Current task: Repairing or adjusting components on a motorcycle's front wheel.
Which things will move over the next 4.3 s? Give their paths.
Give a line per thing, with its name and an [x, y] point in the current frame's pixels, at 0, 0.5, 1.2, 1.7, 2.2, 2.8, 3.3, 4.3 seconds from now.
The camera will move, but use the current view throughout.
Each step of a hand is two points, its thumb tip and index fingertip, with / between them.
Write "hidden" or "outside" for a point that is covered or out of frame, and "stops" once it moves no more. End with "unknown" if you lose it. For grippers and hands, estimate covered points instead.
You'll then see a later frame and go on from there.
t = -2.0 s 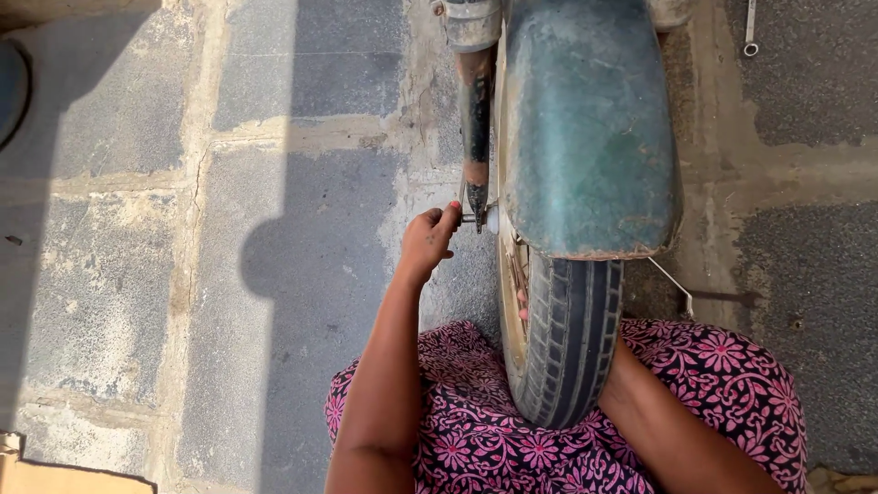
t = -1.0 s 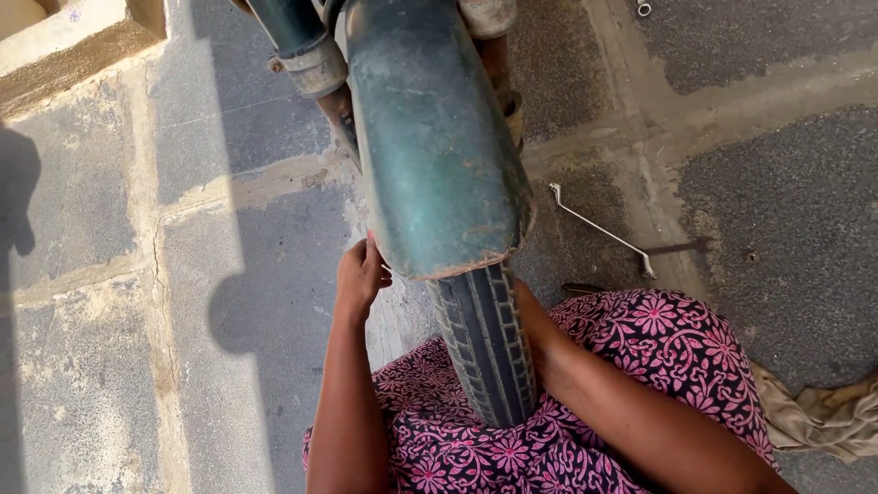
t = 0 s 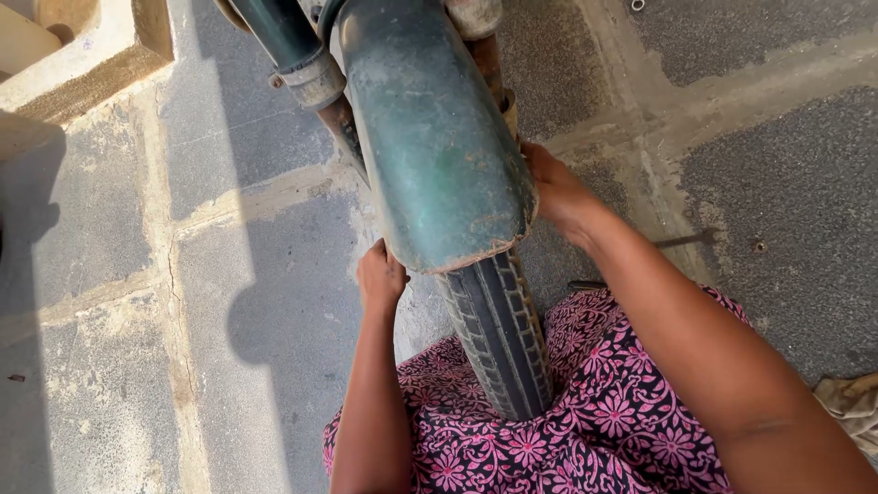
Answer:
spoked motorcycle front wheel: [491, 313] [491, 313] [491, 313] [491, 313] [477, 281] [480, 257] [446, 305] [457, 251]
left hand: [391, 237]/[398, 257] [394, 261]/[392, 266] [392, 261]/[393, 262] [383, 234]/[396, 260] [393, 239]/[393, 249] [388, 235]/[405, 259] [401, 244]/[397, 245] [423, 253]/[428, 237]
right hand: [507, 186]/[515, 153] [482, 192]/[513, 137] [488, 191]/[531, 134] [522, 187]/[526, 168] [545, 228]/[536, 231] [602, 235]/[598, 243] [569, 287]/[540, 238] [511, 109]/[513, 82]

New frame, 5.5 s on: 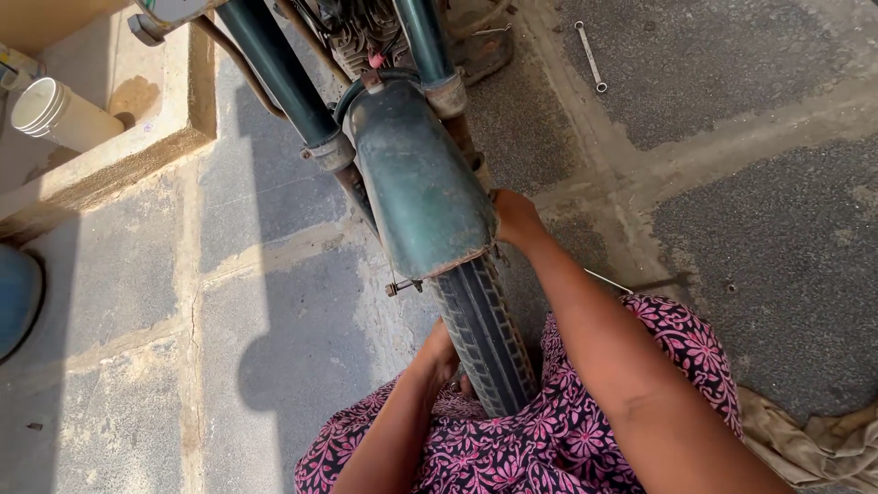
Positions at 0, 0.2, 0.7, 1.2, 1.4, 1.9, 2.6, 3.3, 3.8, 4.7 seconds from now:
metal axle bolt: [401, 287] [401, 287] [401, 287] [401, 287] [401, 287] [382, 284] [396, 271] [393, 274] [396, 269] [394, 267]
spoked motorcycle front wheel: [477, 316] [471, 302] [485, 269] [490, 250] [488, 243] [438, 285] [422, 287] [429, 283] stops
left hand: [469, 303]/[480, 308] [461, 292]/[468, 289] [463, 276]/[463, 280] [454, 268]/[457, 273] [455, 269]/[457, 281] [371, 272]/[379, 281] [393, 258]/[394, 283] [384, 260]/[397, 288] [386, 258]/[403, 277] [379, 256]/[394, 283]
right hand: [478, 221]/[490, 207] [470, 211]/[485, 188] [515, 174]/[523, 152] [520, 162]/[521, 151] [507, 193]/[501, 193] [478, 272]/[446, 266] [466, 275]/[444, 267] [460, 283]/[459, 264] [454, 284]/[454, 267] [449, 276]/[455, 258]

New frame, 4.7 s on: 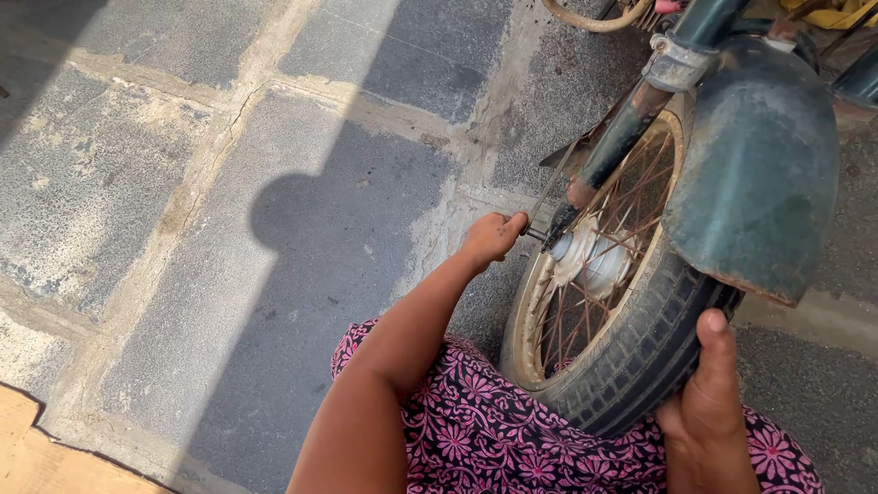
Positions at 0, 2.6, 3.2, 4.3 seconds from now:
metal axle bolt: [535, 235] [595, 258] [578, 239] [575, 232]
spoked motorcycle front wheel: [620, 281] [670, 445] [713, 317] [707, 308]
left hand: [523, 214]/[509, 245] [606, 314]/[587, 280] [557, 225]/[538, 231] [570, 219]/[548, 229]
right hand: [715, 316]/[673, 286] outside/[717, 456] [853, 357]/[763, 300] [815, 358]/[761, 288]

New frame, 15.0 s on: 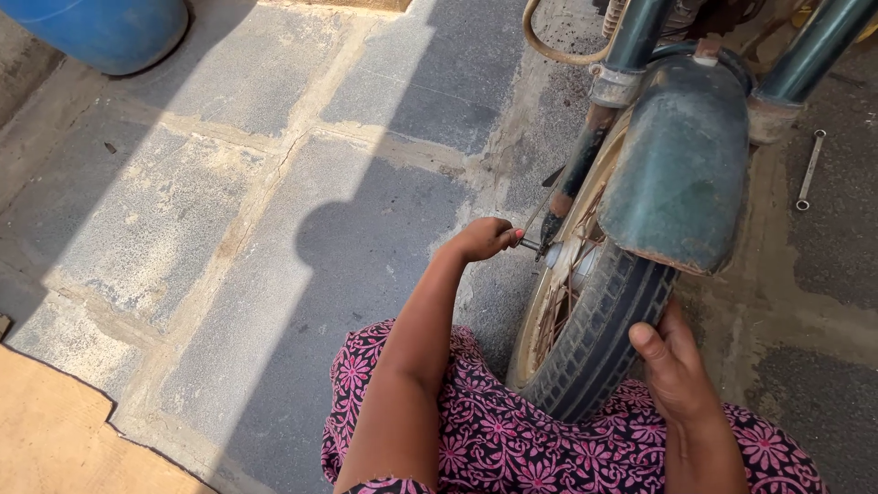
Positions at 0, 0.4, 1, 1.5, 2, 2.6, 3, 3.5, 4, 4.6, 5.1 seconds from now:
metal axle bolt: [528, 243] [528, 241] [531, 241] [529, 238] [531, 242] [535, 251] [547, 264] [547, 264] [547, 264] [547, 264] hidden
spoked motorcycle front wheel: [593, 288] [593, 282] [595, 284] [599, 285] [599, 284] [603, 293] [615, 274] [644, 292] [645, 304] [585, 328] [557, 291]
left hand: [523, 232]/[511, 245] [520, 222]/[508, 249] [523, 223]/[516, 244] [522, 223]/[513, 242] [522, 227]/[513, 247] [532, 231]/[516, 225] [536, 291]/[545, 303] [607, 310]/[617, 320] [613, 308]/[601, 331] [559, 338]/[588, 358] [493, 306]/[499, 301]
right hand: [643, 325]/[642, 276] [649, 327]/[645, 277] [647, 325]/[644, 278] [636, 338]/[648, 281] [632, 336]/[646, 282] [637, 337]/[643, 282] [684, 322]/[644, 291] [706, 320]/[683, 291] [723, 301]/[695, 277] outside/[856, 476] outside

